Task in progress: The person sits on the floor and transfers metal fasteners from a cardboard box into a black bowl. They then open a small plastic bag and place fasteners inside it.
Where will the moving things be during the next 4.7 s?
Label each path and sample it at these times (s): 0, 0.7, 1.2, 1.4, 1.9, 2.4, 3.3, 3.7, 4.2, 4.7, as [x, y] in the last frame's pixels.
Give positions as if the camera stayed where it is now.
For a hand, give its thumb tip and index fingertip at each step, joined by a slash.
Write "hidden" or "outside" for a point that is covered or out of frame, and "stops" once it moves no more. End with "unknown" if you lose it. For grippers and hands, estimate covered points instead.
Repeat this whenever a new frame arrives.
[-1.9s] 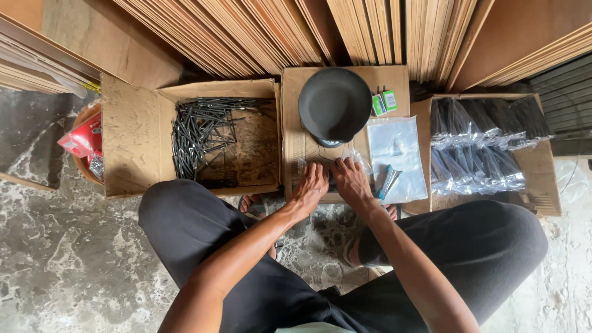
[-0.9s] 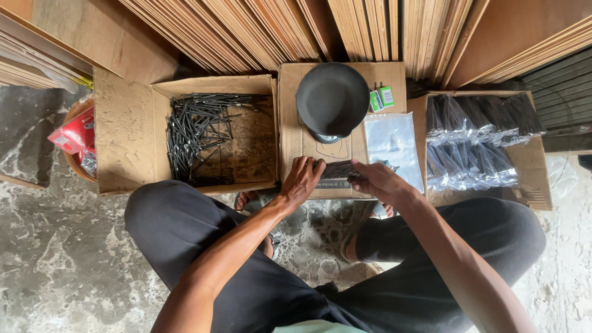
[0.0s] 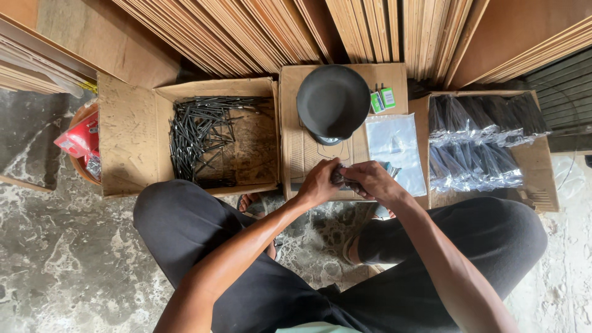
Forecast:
left hand: [343, 185]/[342, 172] [347, 185]/[343, 165] [352, 197]/[355, 178] [349, 185]/[351, 175] [342, 160]/[344, 160] [347, 156]/[350, 151] [345, 161]/[341, 159] [345, 157]/[347, 158] [349, 149]/[351, 151] [345, 155]/[348, 155]
right hand: [342, 170]/[347, 184] [341, 171]/[348, 184] [346, 178]/[353, 190] [352, 175]/[355, 185] [343, 168]/[348, 160] [347, 163]/[348, 156] [349, 163]/[351, 157] [353, 161]/[353, 158] [355, 159]/[356, 155] [350, 164]/[348, 161]

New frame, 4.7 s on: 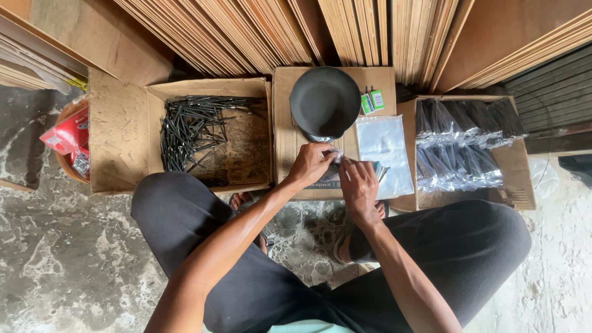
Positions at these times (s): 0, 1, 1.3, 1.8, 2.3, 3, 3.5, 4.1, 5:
left hand: [337, 154]/[340, 153] [337, 157]/[339, 155] [333, 165]/[336, 164] [333, 160]/[337, 158] [333, 161]/[332, 160] [331, 161]/[338, 158] [331, 160]/[337, 158] [331, 168]/[334, 167] [327, 163]/[334, 161]
right hand: [341, 162]/[339, 159] [335, 163]/[342, 161] [336, 162]/[340, 161] [341, 161]/[343, 157] [334, 165]/[340, 160] [342, 162]/[339, 157] [333, 170]/[334, 166] [333, 173]/[338, 164] [348, 170]/[345, 161]

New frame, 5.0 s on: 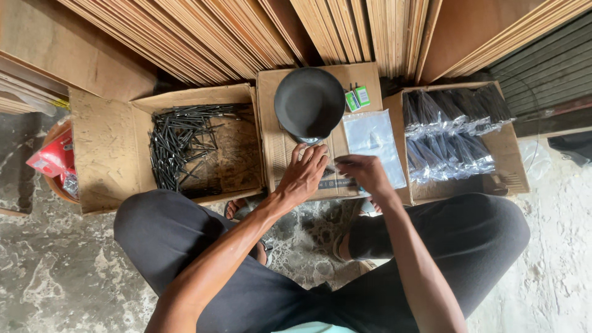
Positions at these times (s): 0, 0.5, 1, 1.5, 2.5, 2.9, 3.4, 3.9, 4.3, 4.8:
clear plastic bag of black nails: [326, 169] [320, 171] [318, 172] [317, 173] [320, 176] [319, 173] [321, 169] [326, 173] [344, 178] [498, 116]
blue and silver stapler: [370, 173] [368, 175] [341, 170] [332, 170] [331, 173] [336, 170] [356, 164] [359, 171] stops
left hand: [317, 165]/[324, 163] [316, 165]/[322, 163] [313, 167]/[321, 164] [318, 169]/[320, 167] [328, 182]/[326, 169] [325, 180]/[324, 165] [326, 169]/[327, 164] [319, 172]/[325, 169] [343, 155]/[342, 153] [476, 119]/[499, 101]
right hand: [339, 171]/[335, 161] [353, 175]/[368, 182] [338, 184]/[341, 164] [330, 181]/[329, 167] [332, 177]/[336, 174] [334, 178]/[339, 175] [351, 173]/[357, 155] [317, 177]/[324, 173] [334, 186]/[333, 169] [480, 148]/[486, 141]

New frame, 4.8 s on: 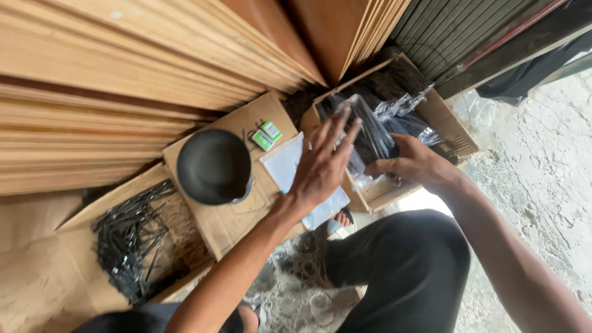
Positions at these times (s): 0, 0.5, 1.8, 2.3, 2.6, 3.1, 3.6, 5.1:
clear plastic bag of black nails: [367, 132] [371, 101] hidden hidden hidden hidden hidden hidden
long black nail: hidden hidden hidden hidden hidden [156, 240] [192, 227] [217, 186]
left hand: [348, 143]/[359, 119] [363, 125]/[368, 101] [189, 264]/[189, 266] [180, 259]/[179, 255] [152, 248]/[150, 246] [145, 247]/[145, 243] [163, 261]/[167, 253] [177, 284]/[172, 276]
right hand: [365, 172]/[371, 159] [367, 111]/[373, 106] [220, 275]/[219, 262] [190, 285]/[190, 275] [172, 291]/[174, 283] [188, 271]/[188, 262] [190, 267]/[183, 243] [180, 260]/[186, 254]

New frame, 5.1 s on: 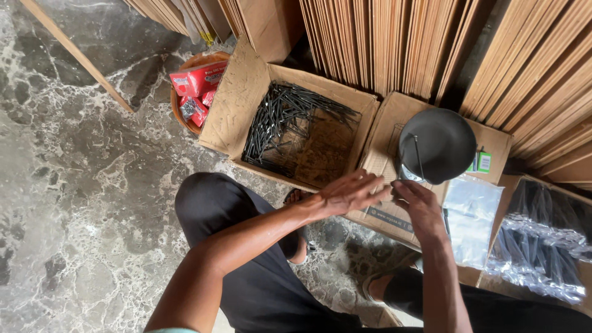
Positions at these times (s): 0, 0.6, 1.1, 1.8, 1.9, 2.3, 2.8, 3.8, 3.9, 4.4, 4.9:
long black nail: [392, 188] [439, 160] [434, 163] [434, 163] [434, 163] [434, 163] [434, 163] hidden hidden hidden hidden
long black nail: hidden hidden [292, 134] [406, 162] [408, 165] [443, 161] [425, 157] stops
long black nail: hidden hidden hidden hidden hidden hidden hidden [339, 125] [349, 137] [386, 145] [433, 155]
left hand: [376, 193]/[389, 187] [284, 128]/[275, 126] [283, 126]/[276, 128] [393, 191]/[387, 195] [396, 196]/[389, 197] [396, 213]/[387, 214] [326, 159]/[322, 160] [326, 127]/[325, 126] [331, 136]/[335, 129] [343, 159]/[366, 148] [319, 167]/[326, 155]
right hand: [394, 182]/[391, 181] [426, 169]/[430, 166] [427, 159]/[435, 153] [393, 180]/[386, 184] [396, 181]/[390, 186] [443, 174]/[439, 177] [394, 182]/[396, 173] [367, 171]/[367, 157] [368, 165]/[370, 139] [379, 183]/[376, 180] [417, 161]/[425, 160]

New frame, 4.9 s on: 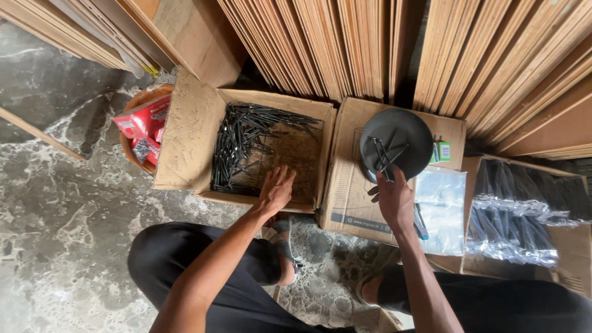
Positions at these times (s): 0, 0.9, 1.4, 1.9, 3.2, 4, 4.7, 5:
long black nail: [395, 158] [383, 149] [383, 149] [383, 149] [383, 149] hidden hidden hidden
small bunch of black nails: hidden [292, 118] [314, 136] [346, 163] hidden hidden [385, 160] [388, 155]
left hand: [288, 187]/[293, 175] [278, 122]/[286, 124] [311, 154]/[315, 141] [347, 170]/[348, 159] [260, 140]/[258, 137] [301, 140]/[307, 134] [350, 189]/[358, 188] [307, 175]/[315, 167]
right hand: [378, 173]/[386, 169] [329, 188]/[325, 183] [330, 191]/[328, 184] [339, 205]/[336, 197] [305, 192]/[304, 189] [325, 191]/[321, 187] [381, 181]/[379, 179] [379, 185]/[385, 171]

